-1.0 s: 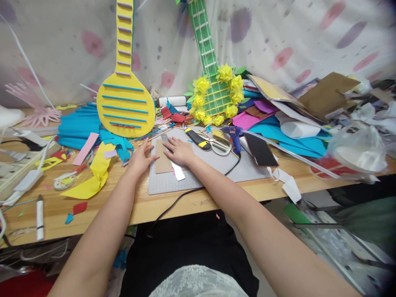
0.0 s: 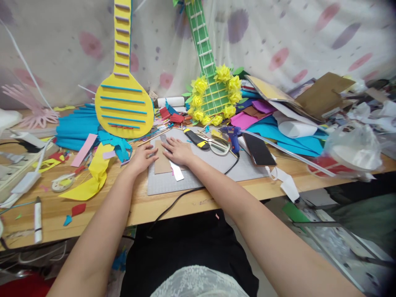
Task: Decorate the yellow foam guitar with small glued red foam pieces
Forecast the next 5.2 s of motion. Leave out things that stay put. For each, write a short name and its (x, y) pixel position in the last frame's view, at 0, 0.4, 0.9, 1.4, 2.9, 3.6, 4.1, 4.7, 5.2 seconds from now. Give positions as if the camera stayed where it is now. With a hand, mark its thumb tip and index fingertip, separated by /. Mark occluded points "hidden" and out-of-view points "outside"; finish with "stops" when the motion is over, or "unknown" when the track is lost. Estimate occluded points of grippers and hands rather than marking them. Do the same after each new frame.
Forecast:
small brown cardboard piece: (166, 158) (165, 159) (166, 158) (167, 161) (177, 158) stops
left hand: (160, 155)/(158, 150) (160, 155)/(157, 150) (159, 156)/(158, 150) (167, 161)/(166, 150) (175, 165)/(169, 147) stops

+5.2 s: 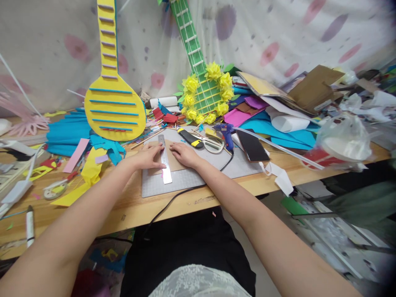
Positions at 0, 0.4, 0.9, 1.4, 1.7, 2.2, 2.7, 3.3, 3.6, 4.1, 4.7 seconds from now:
right hand: (173, 152)/(168, 150) (173, 152)/(168, 149) (173, 152)/(169, 149) (173, 152)/(169, 149) (173, 152)/(168, 150) (172, 152)/(169, 149) (173, 152)/(169, 149) (173, 152)/(169, 149) (173, 152)/(168, 150) (173, 153)/(168, 150) (167, 158)/(167, 148)

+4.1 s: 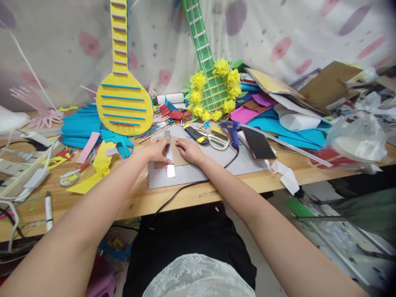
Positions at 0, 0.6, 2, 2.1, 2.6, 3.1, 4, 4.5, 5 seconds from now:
metal ruler: (169, 153) (169, 153) (168, 145) stops
small brown cardboard piece: (176, 154) (173, 154) (171, 145) (171, 145) (163, 144) stops
left hand: (172, 164)/(170, 144) (172, 164)/(169, 142) (170, 152)/(168, 134) (170, 152)/(168, 135) (156, 139)/(157, 127) (150, 140)/(149, 126) (152, 143)/(151, 128) (152, 143)/(151, 128) (159, 144)/(151, 127)
right hand: (178, 148)/(174, 145) (172, 153)/(173, 143) (170, 138)/(172, 131) stops

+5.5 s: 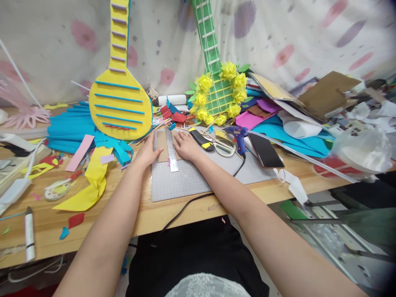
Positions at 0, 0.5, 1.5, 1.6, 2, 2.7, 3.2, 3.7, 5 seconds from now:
small brown cardboard piece: (166, 148) (166, 147) (166, 147) (166, 147) (166, 149) (166, 149) (177, 153) stops
left hand: (162, 149)/(154, 130) (162, 149)/(154, 131) (162, 149)/(158, 134) (162, 149)/(161, 137) (161, 149)/(165, 142) (168, 131)/(170, 117) (174, 152)/(168, 134) (175, 153)/(170, 135) (176, 154)/(171, 135)

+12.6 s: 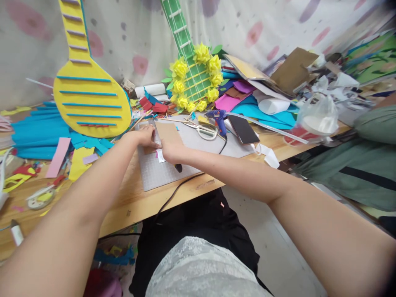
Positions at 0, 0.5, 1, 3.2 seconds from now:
black and yellow utility knife: hidden (181, 170) (177, 138) (160, 129)

